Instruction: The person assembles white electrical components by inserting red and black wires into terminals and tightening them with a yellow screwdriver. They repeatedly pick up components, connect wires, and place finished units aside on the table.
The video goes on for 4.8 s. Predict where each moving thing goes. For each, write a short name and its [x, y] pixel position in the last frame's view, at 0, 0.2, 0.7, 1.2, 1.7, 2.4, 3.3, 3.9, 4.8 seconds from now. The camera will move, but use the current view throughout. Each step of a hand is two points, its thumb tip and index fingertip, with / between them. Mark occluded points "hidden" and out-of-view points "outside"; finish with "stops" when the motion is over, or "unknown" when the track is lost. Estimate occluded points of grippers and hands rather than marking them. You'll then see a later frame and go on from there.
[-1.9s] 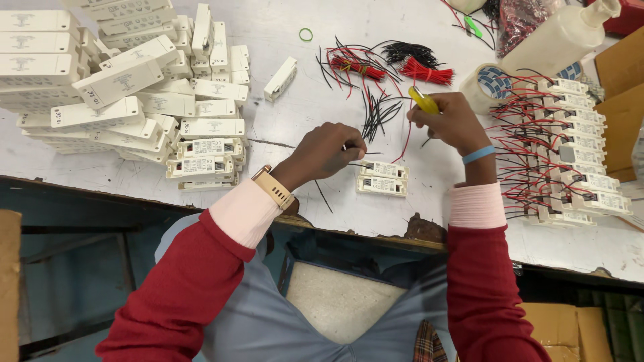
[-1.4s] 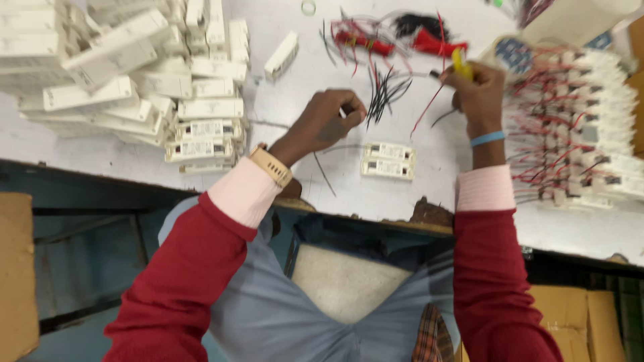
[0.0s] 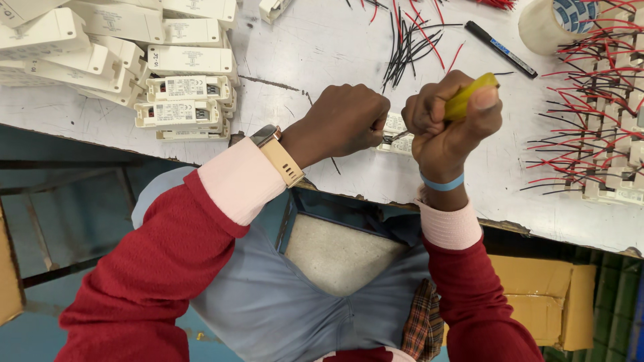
yellow-handled screwdriver: [450, 111] [453, 109] [458, 111] [457, 111] [456, 111] [461, 109] [442, 167] [455, 159] [529, 142]
short black wire: hidden hidden [375, 137] [382, 135] [383, 136] [384, 133] [376, 125] [409, 133] [385, 139]
left hand: [373, 134]/[368, 130] [373, 136]/[368, 129] [368, 138]/[364, 133] [372, 131]/[361, 131] [374, 129]/[358, 131] [376, 133]/[366, 132] [369, 131]/[356, 129] [399, 133]/[393, 126] [373, 139]/[370, 139]
right hand: [502, 92]/[444, 119] [504, 90]/[446, 118] [512, 97]/[449, 121] [511, 102]/[448, 122] [510, 104]/[446, 123] [514, 97]/[453, 116] [415, 155]/[425, 148] [427, 141]/[427, 145] [611, 147]/[514, 158]

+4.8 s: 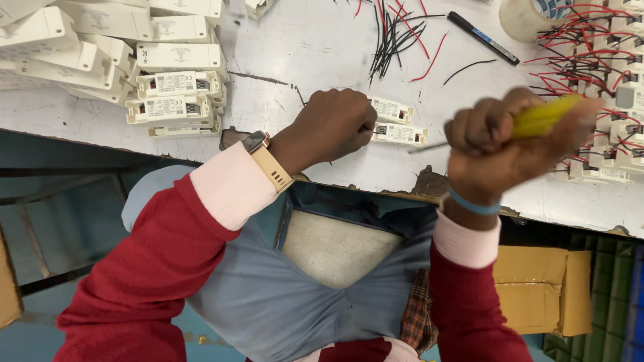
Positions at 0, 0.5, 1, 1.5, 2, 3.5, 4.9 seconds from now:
yellow-handled screwdriver: [513, 126] [454, 103] [445, 104] [511, 42] [475, 50] [437, 66] [416, 61]
short black wire: [373, 132] [375, 130] [374, 130] [367, 128] [358, 125] stops
left hand: [363, 132]/[360, 133] [365, 133]/[359, 132] [366, 133]/[364, 132] [374, 127]/[358, 124] [365, 88]/[364, 83] [358, 100]/[351, 97] [357, 106]/[347, 101]
right hand: [592, 125]/[500, 143] [519, 91]/[451, 114] [501, 88]/[439, 118] [489, 35]/[475, 51] [440, 52]/[450, 53] [497, 22]/[443, 70] [461, 5]/[424, 69]

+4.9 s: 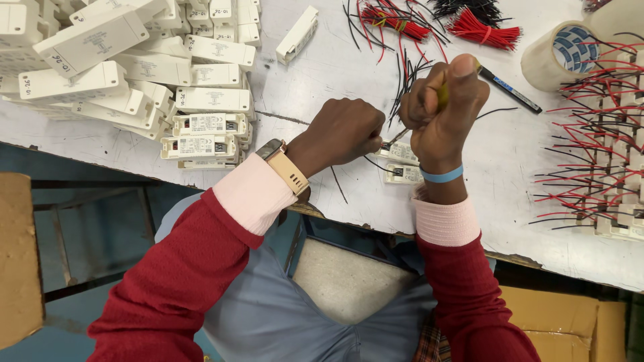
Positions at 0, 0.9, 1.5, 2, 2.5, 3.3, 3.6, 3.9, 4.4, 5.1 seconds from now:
yellow-handled screwdriver: [433, 109] [434, 111] [444, 154] [469, 172] [624, 197] outside outside outside [471, 176] [469, 132]
white electrical component: [401, 153] [401, 153] [401, 153] [439, 163] [593, 146] outside outside outside stops
white electrical component: [406, 175] [406, 175] [406, 175] [406, 175] [406, 175] [419, 170] [419, 172] [420, 173] [410, 163] [403, 165]
short red wire: [381, 144] [381, 139] [379, 140] [400, 143] [542, 102] hidden hidden hidden hidden hidden
left hand: [376, 141]/[366, 136] [379, 139]/[369, 134] [378, 139]/[372, 136] [380, 142]/[378, 138] [393, 129]/[384, 123] [396, 181]/[410, 164] [397, 182]/[409, 164] [395, 181]/[409, 164] [390, 166]/[392, 152] [379, 151]/[370, 148]
right hand: [475, 65]/[440, 115] [471, 80]/[436, 119] [401, 149]/[416, 134] [433, 168]/[446, 151] [582, 181]/[617, 156] outside outside outside [452, 160]/[458, 148] [451, 118]/[463, 114]

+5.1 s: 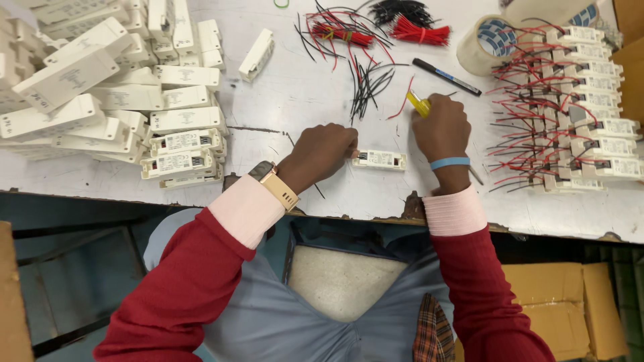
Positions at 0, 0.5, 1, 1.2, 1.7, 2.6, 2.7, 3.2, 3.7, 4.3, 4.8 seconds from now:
yellow-handled screwdriver: [433, 123] [381, 84] [382, 87] [390, 94] [436, 118] [501, 119] [465, 130] [411, 123] [403, 124] [405, 114] [398, 139]
short red wire: hidden hidden hidden [354, 67] [377, 94] [353, 143] [355, 154] [354, 156] [356, 158] [353, 158] hidden
left hand: [356, 152]/[347, 151] [342, 121]/[344, 117] [337, 112]/[336, 106] [339, 97]/[337, 85] [365, 101]/[377, 103] [350, 147]/[350, 144] [349, 154]/[346, 153] [347, 156]/[342, 157] [349, 157]/[343, 157] [348, 160]/[344, 159] [356, 154]/[348, 143]
right hand: [414, 113]/[424, 108] [362, 79]/[373, 68] [356, 85]/[368, 83] [359, 93]/[374, 90] [396, 104]/[393, 103] [554, 103]/[503, 129] [514, 112]/[463, 139] [419, 95]/[410, 129] [403, 92]/[403, 126] [416, 86]/[407, 115] [373, 140]/[383, 127]

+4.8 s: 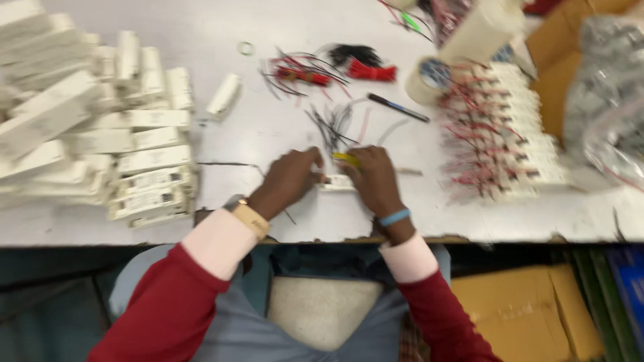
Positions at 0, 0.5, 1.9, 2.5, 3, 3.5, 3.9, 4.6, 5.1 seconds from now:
white electrical component: [341, 182] [446, 144] hidden hidden hidden hidden hidden hidden hidden
white electrical component: [224, 97] [224, 97] [241, 107] [279, 155] [279, 173] [284, 184] [290, 177] [300, 174] [282, 191]
white electrical component: hidden hidden hidden hidden hidden [93, 31] [97, 37] [267, 152] [294, 170]
left hand: [326, 180]/[317, 171] [339, 152]/[343, 149] [242, 119]/[232, 96] [259, 164]/[266, 148] [207, 101]/[198, 70] [144, 72]/[120, 41] [141, 78]/[132, 62] [252, 154]/[264, 142] [281, 184]/[277, 163]
right hand: [340, 165]/[347, 153] [454, 153]/[445, 137] outside/[420, 346] [376, 282]/[381, 262] [265, 188]/[266, 161] [278, 190]/[268, 177] [282, 181]/[285, 161] [301, 175]/[305, 156] [302, 176]/[300, 158]

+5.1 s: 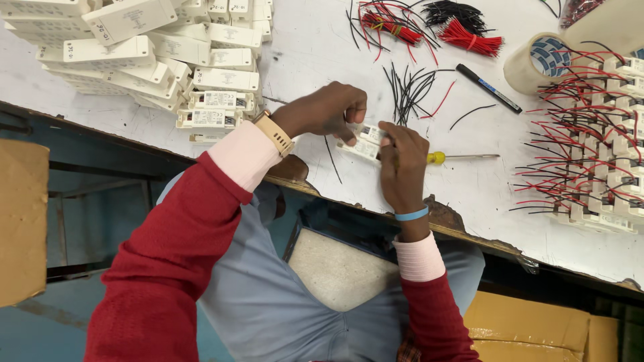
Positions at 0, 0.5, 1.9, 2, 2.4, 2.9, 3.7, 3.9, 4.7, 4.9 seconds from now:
white electrical component: [362, 151] [358, 157] [369, 159] [369, 159] [369, 159] [369, 159] [369, 159] [369, 159] [398, 158] [396, 160]
white electrical component: [370, 134] [369, 135] [375, 138] [375, 138] [375, 138] [375, 138] [375, 138] [375, 138] [384, 156] [383, 156]
white electrical component: hidden hidden [385, 60] [403, 86] [380, 116] [374, 146] [378, 148] [378, 148] [385, 141] [386, 142]
white electrical component: [131, 19] [109, 12] [349, 87] [372, 92] [339, 68] [369, 104] [367, 120] [374, 130] [392, 123] [393, 125]
left hand: [350, 145]/[353, 122] outside [381, 78]/[387, 28] [387, 105]/[405, 57] [360, 79]/[352, 48] [375, 123]/[386, 88] [366, 119]/[354, 106] [363, 141]/[361, 119] [361, 192]/[393, 119] [361, 191]/[393, 122]
right hand: [376, 143]/[382, 123] [352, 158]/[366, 127] [397, 110]/[412, 81] [404, 85]/[427, 53] [404, 99]/[400, 97] [396, 138]/[393, 132] [441, 162]/[450, 152] [410, 177]/[427, 158] [397, 170]/[421, 130] [421, 103]/[423, 102]

